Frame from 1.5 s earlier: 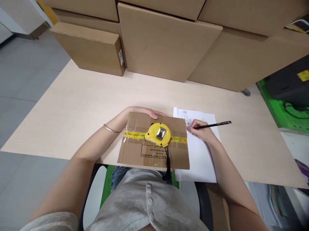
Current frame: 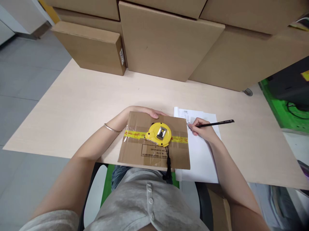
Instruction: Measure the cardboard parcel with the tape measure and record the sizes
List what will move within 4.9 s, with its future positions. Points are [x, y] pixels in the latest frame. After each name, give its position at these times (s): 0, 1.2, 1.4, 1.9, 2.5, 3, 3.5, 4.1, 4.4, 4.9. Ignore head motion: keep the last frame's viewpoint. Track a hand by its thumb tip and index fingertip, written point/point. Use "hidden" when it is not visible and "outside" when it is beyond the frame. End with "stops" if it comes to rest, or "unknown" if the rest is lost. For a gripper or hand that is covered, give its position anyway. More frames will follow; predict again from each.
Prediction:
small SF cardboard parcel with yellow tape: [154, 140] [155, 140] [155, 140] [153, 141] [152, 143] [154, 141] [155, 141] [156, 142] [160, 145] [155, 142]
yellow tape measure: [160, 133] [160, 133] [160, 133] [160, 135] [137, 132] [154, 134] [207, 140] [208, 140] [174, 136] [197, 122]
black pen: [213, 124] [203, 115] [192, 116] [180, 114] stops
left hand: [158, 119]/[170, 119] [157, 119]/[170, 118] [158, 119]/[169, 118] [123, 100]/[132, 103] [125, 124]/[134, 110] [127, 134]/[134, 113] [127, 133]/[134, 114] [128, 133]/[134, 114] [128, 135]/[136, 116] [136, 129]/[137, 118]
right hand: [186, 125]/[196, 128] [189, 123]/[198, 130] [187, 123]/[198, 132] [150, 144]/[158, 123] [126, 140]/[124, 126] [147, 138]/[143, 129] [199, 145]/[197, 136] [199, 144]/[197, 136] [167, 141]/[165, 131] [188, 123]/[193, 111]

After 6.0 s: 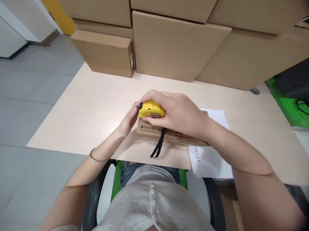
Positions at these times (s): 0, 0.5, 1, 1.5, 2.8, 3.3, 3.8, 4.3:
small SF cardboard parcel with yellow tape: [171, 127] [175, 121] [175, 120] [175, 121] [171, 126] [171, 128] [172, 127] [175, 128]
yellow tape measure: [152, 110] [230, 122] [231, 116] [231, 117] [186, 101] [174, 96] [209, 102] [196, 102]
left hand: [136, 107]/[148, 105] [144, 113]/[148, 106] [144, 114]/[146, 107] [144, 114]/[147, 106] [159, 116]/[160, 86] [158, 97]/[165, 94] [162, 99]/[167, 96] [166, 114]/[168, 96]
right hand: [146, 116]/[141, 107] [221, 126]/[220, 114] [224, 124]/[225, 111] [222, 124]/[222, 112] [174, 109]/[178, 94] [167, 105]/[163, 94] [199, 109]/[197, 100] [187, 110]/[182, 99]

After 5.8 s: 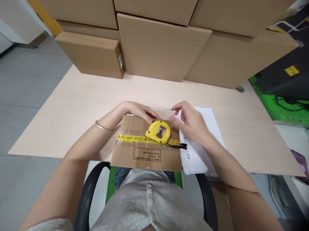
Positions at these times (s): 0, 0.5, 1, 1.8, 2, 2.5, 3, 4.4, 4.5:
black pen: hidden [186, 113] [193, 116] [208, 122] [209, 121] [209, 116] stops
left hand: [152, 126]/[159, 125] [128, 113]/[136, 105] [125, 126]/[129, 117] [130, 125]/[132, 117] [130, 120]/[130, 119] [131, 117]/[139, 120] stops
right hand: [167, 115]/[170, 112] [186, 121]/[193, 127] unknown

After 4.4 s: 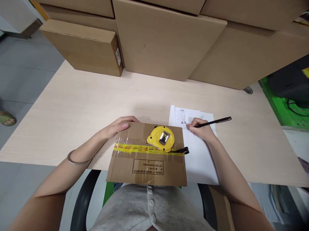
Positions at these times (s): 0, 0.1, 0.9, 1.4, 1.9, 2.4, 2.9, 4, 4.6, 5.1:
yellow tape measure: [162, 138] [162, 138] [162, 138] [162, 138] [162, 138] [162, 138] [162, 138] [159, 147] [127, 148] [203, 149]
black pen: [211, 123] [213, 123] [211, 121] [212, 123] [212, 122] [211, 124] [210, 119] [186, 130] stops
left hand: [130, 126]/[139, 126] [130, 125]/[139, 127] [130, 125]/[139, 126] [130, 125]/[139, 126] [130, 125]/[138, 126] [130, 125]/[139, 126] [131, 125]/[138, 127] [115, 130]/[127, 116] [117, 137]/[131, 126] [122, 143]/[130, 128]
right hand: [186, 125]/[195, 128] [187, 125]/[195, 128] [186, 125]/[196, 128] [184, 124]/[195, 128] [184, 124]/[195, 128] [185, 125]/[194, 129] [186, 123]/[196, 128] [152, 157]/[162, 135] [126, 154]/[113, 143] [196, 157]/[193, 141]

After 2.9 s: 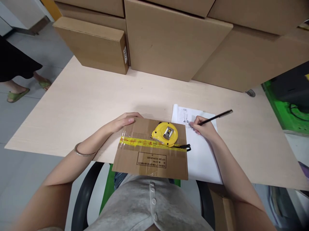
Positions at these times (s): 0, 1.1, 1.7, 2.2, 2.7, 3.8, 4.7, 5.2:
small SF cardboard parcel with yellow tape: [152, 147] [153, 146] [154, 148] [153, 146] [153, 146] [153, 148] [166, 140] [163, 139]
yellow tape measure: [166, 133] [164, 141] [134, 140] [205, 146] [205, 149] [204, 134] [138, 117] [146, 123]
black pen: [213, 118] [192, 124] stops
left hand: [136, 120]/[143, 123] [122, 124]/[133, 112] [123, 130]/[136, 121] [127, 136]/[135, 123] [127, 135]/[135, 123] [121, 124]/[137, 118] [97, 125]/[133, 111] [126, 123]/[136, 118]
right hand: [189, 122]/[198, 127] [156, 151]/[166, 130] [132, 146]/[120, 135] [198, 153]/[195, 138] [199, 156]/[195, 141] [201, 129]/[196, 130] [129, 127]/[128, 113] [140, 130]/[137, 119]

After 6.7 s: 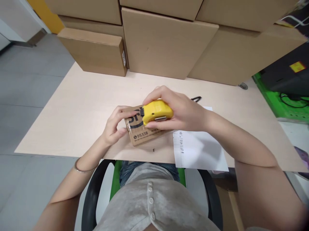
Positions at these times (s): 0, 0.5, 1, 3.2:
small SF cardboard parcel with yellow tape: [152, 127] [160, 126] [163, 134] [155, 134]
yellow tape measure: [157, 112] [171, 96] [154, 96] [163, 143]
left hand: [125, 132]/[136, 114] [132, 116]/[137, 96] [145, 97]/[153, 101] [157, 112]/[163, 112]
right hand: [148, 125]/[145, 104] [161, 103]/[164, 87] [145, 103]/[145, 90] [157, 146]/[156, 131]

